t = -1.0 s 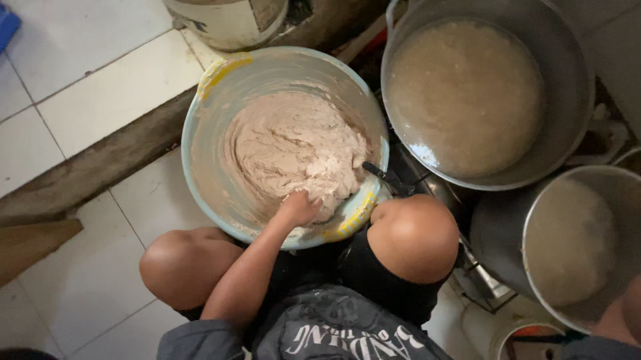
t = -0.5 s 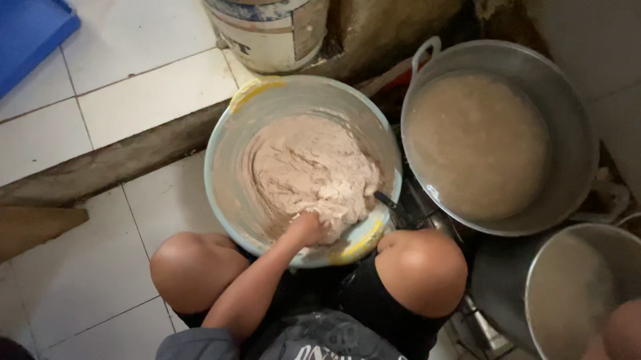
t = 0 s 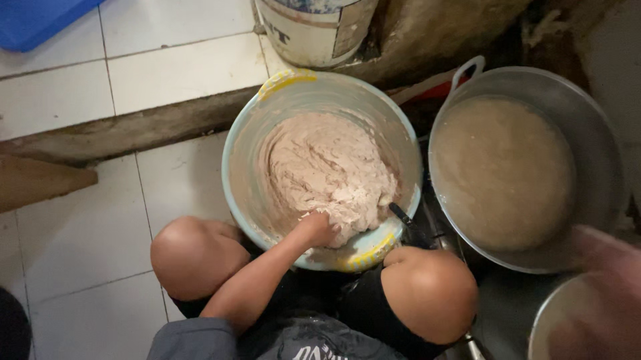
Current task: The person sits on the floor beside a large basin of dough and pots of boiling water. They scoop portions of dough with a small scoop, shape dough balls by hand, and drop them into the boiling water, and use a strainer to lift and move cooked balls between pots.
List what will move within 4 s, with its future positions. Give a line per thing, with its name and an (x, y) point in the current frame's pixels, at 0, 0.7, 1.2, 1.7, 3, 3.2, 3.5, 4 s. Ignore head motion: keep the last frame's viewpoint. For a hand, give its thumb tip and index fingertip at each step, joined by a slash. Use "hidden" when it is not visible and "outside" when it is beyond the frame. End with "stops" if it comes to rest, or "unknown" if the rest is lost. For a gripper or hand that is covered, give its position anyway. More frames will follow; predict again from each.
small scoop with black handle: (395, 209) (401, 208) (477, 203) (404, 207) (406, 214) (458, 202) (466, 208) (404, 213)
left hand: (342, 227)/(326, 221) (339, 162)/(311, 150) (387, 191)/(378, 186) (395, 204)/(389, 195) (396, 209)/(385, 193) (394, 206)/(379, 191) (396, 198)/(391, 188) (380, 211)/(368, 208)

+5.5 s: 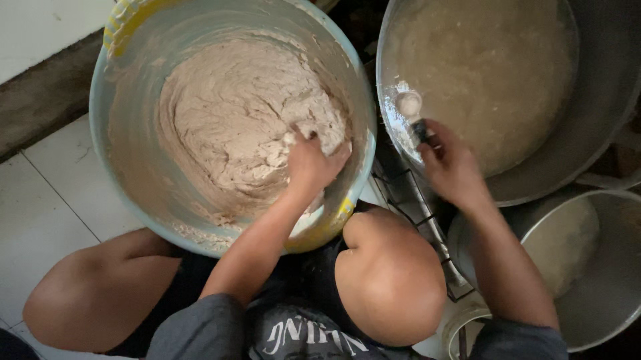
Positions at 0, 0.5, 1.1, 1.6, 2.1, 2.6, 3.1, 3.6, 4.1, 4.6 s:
small scoop with black handle: (415, 117) (364, 153) (449, 120) (442, 119) (462, 139) (419, 129) (371, 154) (412, 135) (377, 140) (417, 113)
mass of pale dough: (254, 118) (250, 117) (265, 128) (264, 130) (270, 125) (263, 119) (262, 118) (263, 117) (259, 117) (257, 114)
left hand: (347, 146)/(323, 138) (352, 142)/(349, 135) (225, 63)/(207, 69) (298, 91)/(288, 85) (243, 178)/(217, 177) (354, 142)/(340, 137) (344, 151)/(329, 143) (349, 147)/(341, 137) (338, 126)/(317, 113) (348, 129)/(343, 124)
right hand: (423, 149)/(421, 124) (384, 172)/(380, 151) (453, 139)/(460, 114) (444, 138)/(453, 117) (466, 159)/(466, 140) (430, 160)/(425, 140) (394, 179)/(384, 161) (425, 163)/(421, 144) (397, 164)/(388, 148) (428, 147)/(425, 130)

